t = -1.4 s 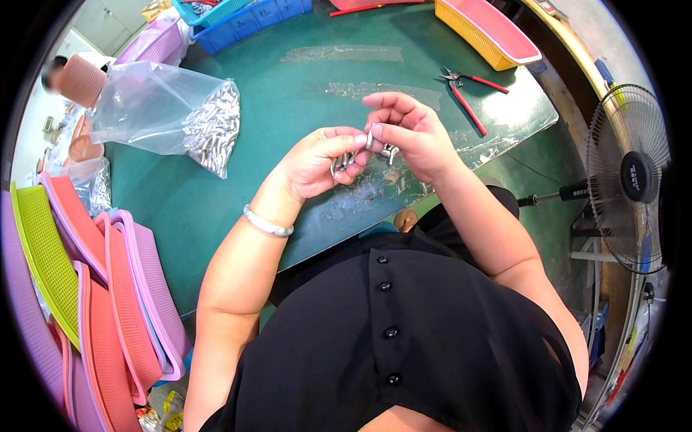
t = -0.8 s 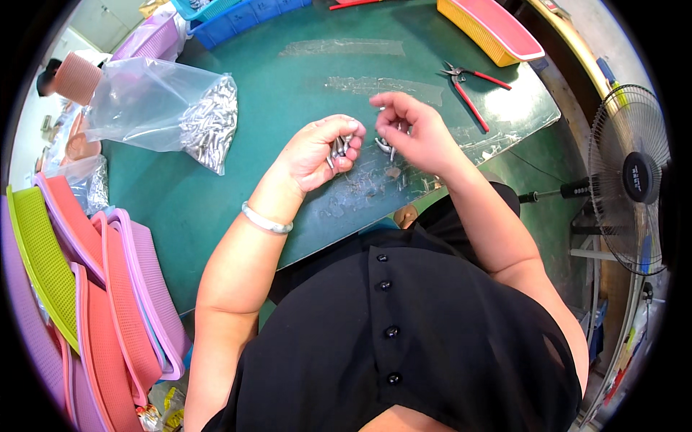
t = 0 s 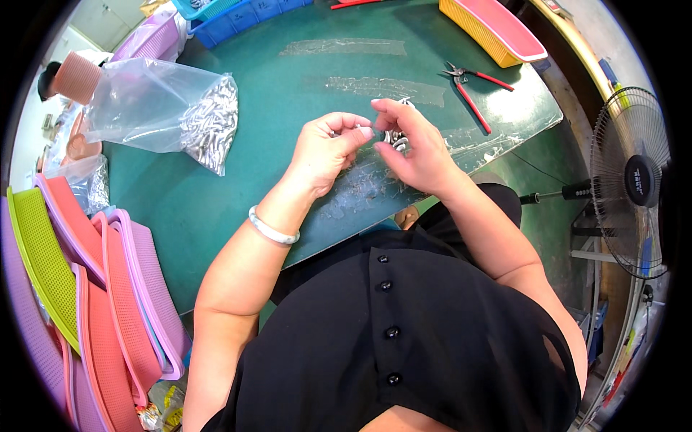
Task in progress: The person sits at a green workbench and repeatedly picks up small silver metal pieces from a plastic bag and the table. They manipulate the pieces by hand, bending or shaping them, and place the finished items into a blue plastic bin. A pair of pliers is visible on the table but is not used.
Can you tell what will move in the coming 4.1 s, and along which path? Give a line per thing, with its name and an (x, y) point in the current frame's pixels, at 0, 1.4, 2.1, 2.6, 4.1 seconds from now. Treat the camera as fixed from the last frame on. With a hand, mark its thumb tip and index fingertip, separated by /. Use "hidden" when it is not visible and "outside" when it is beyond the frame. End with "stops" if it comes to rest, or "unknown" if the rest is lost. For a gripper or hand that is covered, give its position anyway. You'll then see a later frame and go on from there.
handful of small curved silver metal pieces: (337, 134) (336, 145) (340, 135) (348, 139) (353, 144)
small pile of curved silver metal pieces: (397, 138) (394, 119) (400, 123) (400, 123) hidden
left hand: (372, 133)/(371, 127) (339, 107)/(352, 117) (366, 135)/(370, 126) (378, 146)/(375, 131) (383, 146)/(375, 137)
right hand: (383, 145)/(377, 109) (389, 143)/(377, 120) (392, 139)/(381, 116) (392, 139)/(391, 102) (387, 140)/(384, 105)

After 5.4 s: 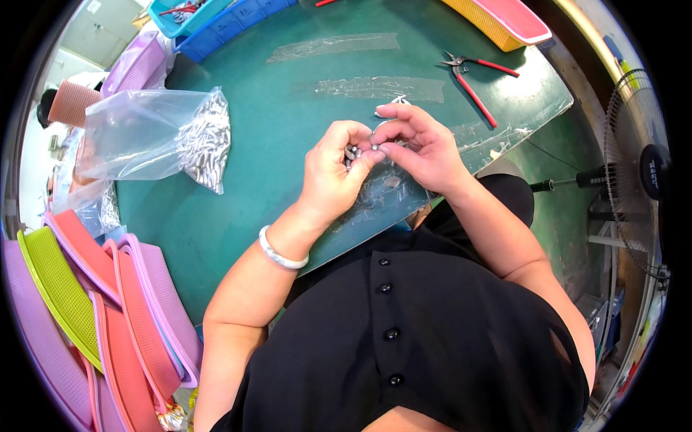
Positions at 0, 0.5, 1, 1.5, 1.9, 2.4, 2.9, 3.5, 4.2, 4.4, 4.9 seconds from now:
handful of small curved silver metal pieces: (351, 154) (345, 157) (331, 152) (345, 164) (348, 151) (340, 149) (340, 150) (334, 158) (342, 150) stops
small pile of curved silver metal pieces: hidden (394, 128) (389, 133) (398, 139) (398, 139) (398, 139) (398, 139) (388, 140) (397, 151) stops
left hand: (378, 154)/(366, 134) (347, 126)/(357, 133) (329, 123)/(343, 123) (361, 136)/(362, 136) (372, 151)/(371, 141) (369, 142)/(374, 137) (365, 139)/(374, 141) (330, 118)/(346, 135) (377, 146)/(372, 139) (375, 145)/(370, 142) (368, 144)/(358, 144)
right hand: (386, 148)/(380, 110) (390, 132)/(389, 101) (389, 139)/(376, 108) (389, 140)/(372, 113) (387, 142)/(372, 113) (384, 145)/(380, 104) (389, 141)/(381, 104) (391, 138)/(376, 113) (391, 133)/(383, 101) (387, 142)/(379, 114) (397, 147)/(378, 126)

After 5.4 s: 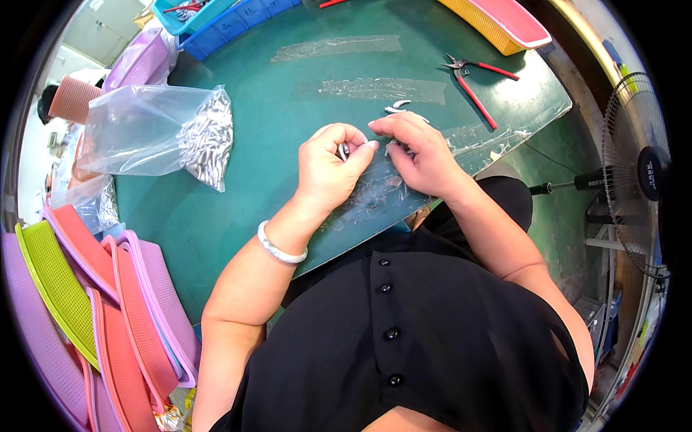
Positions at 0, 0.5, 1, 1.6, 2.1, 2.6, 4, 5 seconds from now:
handful of small curved silver metal pieces: (343, 151) (351, 159) (351, 161) (352, 164) (355, 168) (352, 165) stops
left hand: (373, 145)/(362, 147) (381, 154)/(369, 153) (384, 158)/(371, 154) (384, 160)/(374, 156) (384, 162)/(374, 161) (384, 161)/(371, 161) (379, 160)/(378, 152) (383, 160)/(376, 153)
right hand: (394, 149)/(378, 126) (387, 159)/(373, 124) (387, 158)/(373, 122) (388, 157)/(372, 119) (391, 159)/(370, 118) (390, 160)/(370, 118) (388, 163)/(372, 119) (388, 159)/(375, 111)

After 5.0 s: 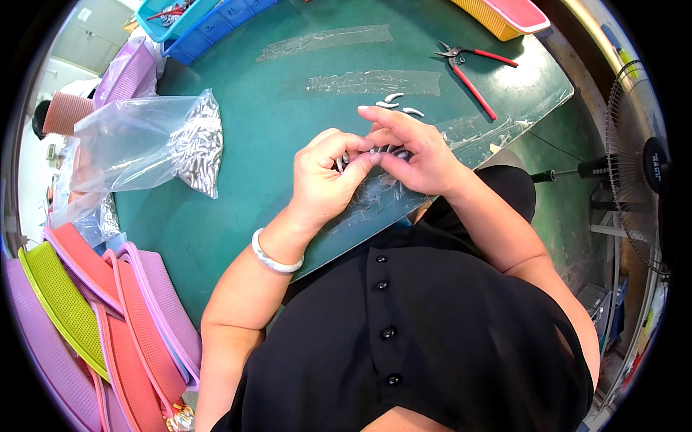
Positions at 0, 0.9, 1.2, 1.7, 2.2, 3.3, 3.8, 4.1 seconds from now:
handful of small curved silver metal pieces: (341, 162) (341, 160) (342, 160) (344, 162) (343, 160) (325, 152) (335, 159) (335, 158)
left hand: (376, 158)/(368, 151) (373, 155)/(368, 151) (375, 156)/(369, 151) (376, 158)/(368, 153) (376, 157)/(365, 154) (325, 123)/(335, 114) (342, 121)/(348, 123) (342, 122)/(349, 126)
right hand: (381, 156)/(364, 108) (381, 157)/(365, 111) (378, 157)/(363, 109) (379, 156)/(360, 111) (381, 163)/(360, 112) (398, 117)/(385, 91) (384, 111)/(366, 83) (395, 115)/(377, 94)

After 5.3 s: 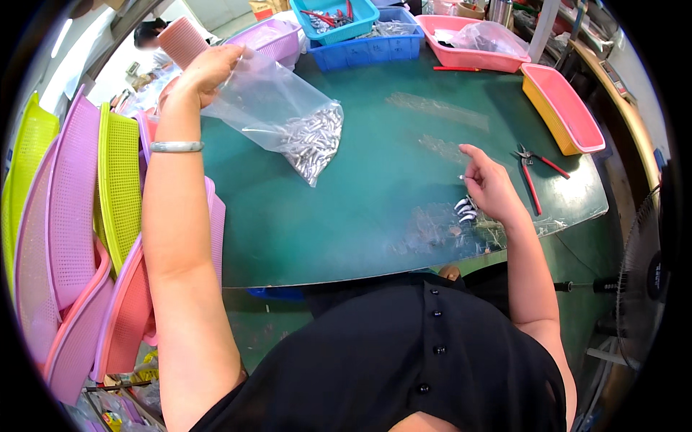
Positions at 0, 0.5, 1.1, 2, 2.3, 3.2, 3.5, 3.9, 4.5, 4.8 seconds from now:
small bunch of curved silver metal pieces: hidden hidden (446, 188) (433, 186) (428, 191) (427, 192) (426, 195) (421, 203) (429, 205) (430, 202)
left hand: (242, 47)/(250, 57) (407, 163)/(405, 144) (445, 198)/(450, 189) (441, 193)/(443, 186) (445, 203)/(447, 188) (429, 174)/(438, 184) (429, 180)/(434, 185) (434, 188)/(437, 188) (451, 216)/(450, 204) (451, 212)/(448, 206)
right hand: (473, 181)/(464, 150) (461, 184)/(449, 147) (468, 198)/(464, 158) (467, 203)/(457, 178) (457, 200)/(456, 168) (466, 215)/(456, 194) (470, 216)/(459, 195) (471, 214)/(459, 189) (467, 212)/(467, 174) (461, 209)/(469, 170)

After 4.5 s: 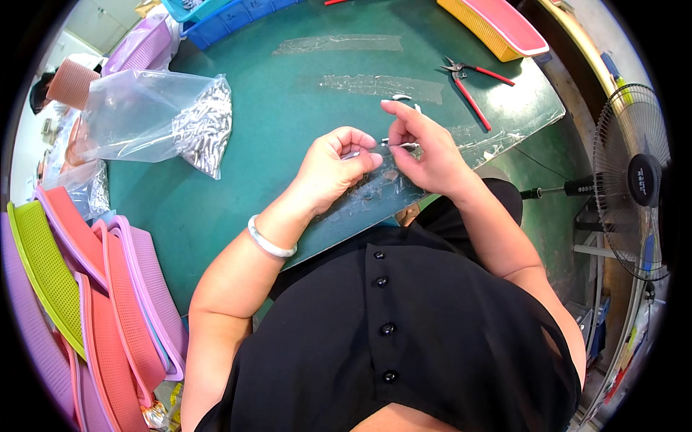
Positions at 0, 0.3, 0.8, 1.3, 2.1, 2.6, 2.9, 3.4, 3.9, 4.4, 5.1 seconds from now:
small bunch of curved silver metal pieces: (350, 154) (349, 152) (350, 155) (344, 151) (341, 144) (337, 148) (344, 153) (343, 157) (351, 154) (340, 145) (350, 148)
left hand: (380, 160)/(375, 147) (379, 155)/(373, 150) (358, 134)/(361, 141) (348, 128)/(354, 134) (367, 140)/(361, 138) (342, 125)/(344, 133) (348, 135)/(356, 125) (352, 129)/(353, 138) (386, 158)/(380, 146) (368, 135)/(369, 143) (375, 147)/(374, 138)
right hand: (399, 150)/(384, 106) (389, 149)/(385, 102) (398, 141)/(385, 110) (395, 140)/(381, 109) (383, 146)/(375, 109) (410, 149)/(395, 123) (408, 145)/(391, 115) (418, 150)/(397, 124) (395, 152)/(392, 105) (408, 150)/(397, 123) (392, 143)/(398, 89)

